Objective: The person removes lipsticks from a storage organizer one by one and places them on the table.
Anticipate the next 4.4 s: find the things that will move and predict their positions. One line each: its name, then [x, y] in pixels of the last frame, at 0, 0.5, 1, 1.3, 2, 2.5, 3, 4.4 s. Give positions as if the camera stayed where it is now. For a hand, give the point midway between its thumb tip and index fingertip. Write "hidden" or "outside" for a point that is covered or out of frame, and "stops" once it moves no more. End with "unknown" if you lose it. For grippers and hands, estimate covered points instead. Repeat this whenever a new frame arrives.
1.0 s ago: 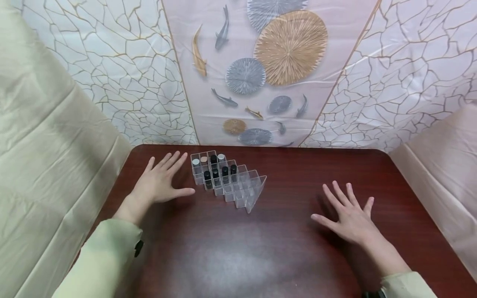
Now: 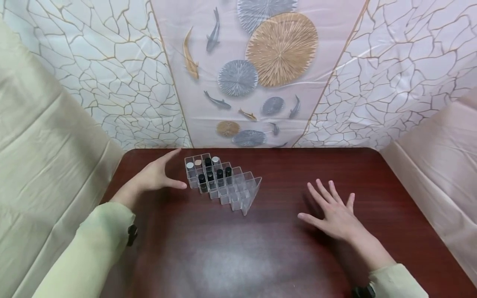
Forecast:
clear plastic lipstick organizer: [223, 184] [223, 184] [223, 184] [223, 184] [223, 183] [224, 183] [225, 182] [239, 185]
round silver-capped lipstick: [191, 168] [191, 168] [191, 168] [191, 168] [191, 168] [191, 172] [193, 177] [209, 186]
square rose-gold-capped lipstick: [198, 165] [198, 165] [198, 165] [198, 165] [198, 165] [199, 168] [200, 171] [214, 179]
black lipstick: [208, 162] [208, 162] [208, 162] [208, 162] [208, 162] [209, 165] [209, 167] [223, 172]
left hand: [190, 166] [193, 167] [192, 166] [196, 167] [198, 169] [199, 172] [200, 177] [215, 186]

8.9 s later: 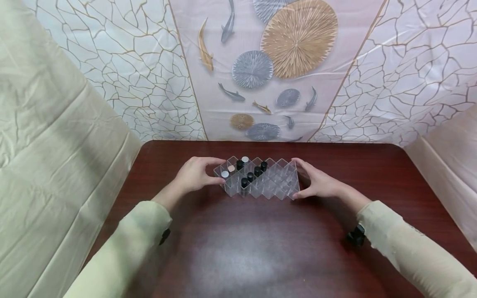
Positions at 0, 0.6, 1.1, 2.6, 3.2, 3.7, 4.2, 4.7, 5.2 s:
round silver-capped lipstick: [226, 177] [226, 177] [226, 177] [218, 173] [213, 194] [213, 205] stops
left hand: [230, 171] [231, 174] [232, 174] [224, 168] [219, 189] [218, 201] [219, 205] stops

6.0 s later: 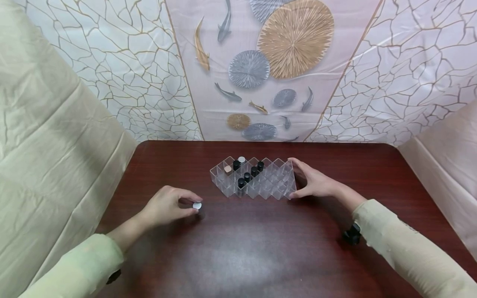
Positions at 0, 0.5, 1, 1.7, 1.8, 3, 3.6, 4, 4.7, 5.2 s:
left hand: [204, 206] [204, 206] [210, 191] [225, 171] [225, 171] [233, 170] [236, 171] [236, 168] [234, 161] [229, 166]

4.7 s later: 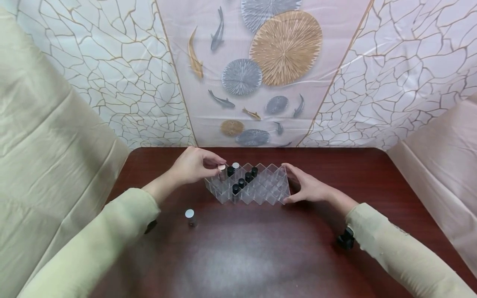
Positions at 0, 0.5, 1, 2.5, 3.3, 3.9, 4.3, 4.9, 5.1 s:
square rose-gold-capped lipstick: [222, 172] [217, 177] [213, 192] [211, 219] stops
left hand: [228, 166] [223, 171] [217, 186] [218, 213] [215, 208] [218, 188] [222, 175] [231, 167] [232, 167]

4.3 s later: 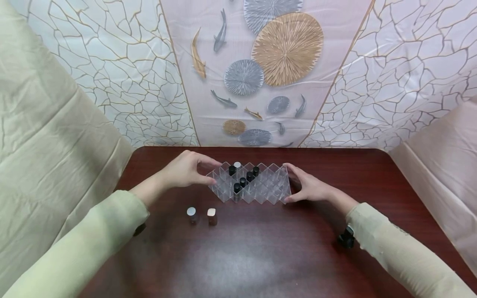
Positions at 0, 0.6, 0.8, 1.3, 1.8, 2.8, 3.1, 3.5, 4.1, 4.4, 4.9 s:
left hand: [224, 174] [232, 166] [233, 166] [233, 166] [236, 168] [238, 169] [237, 168] [237, 165] [236, 159] [233, 162] [232, 172]

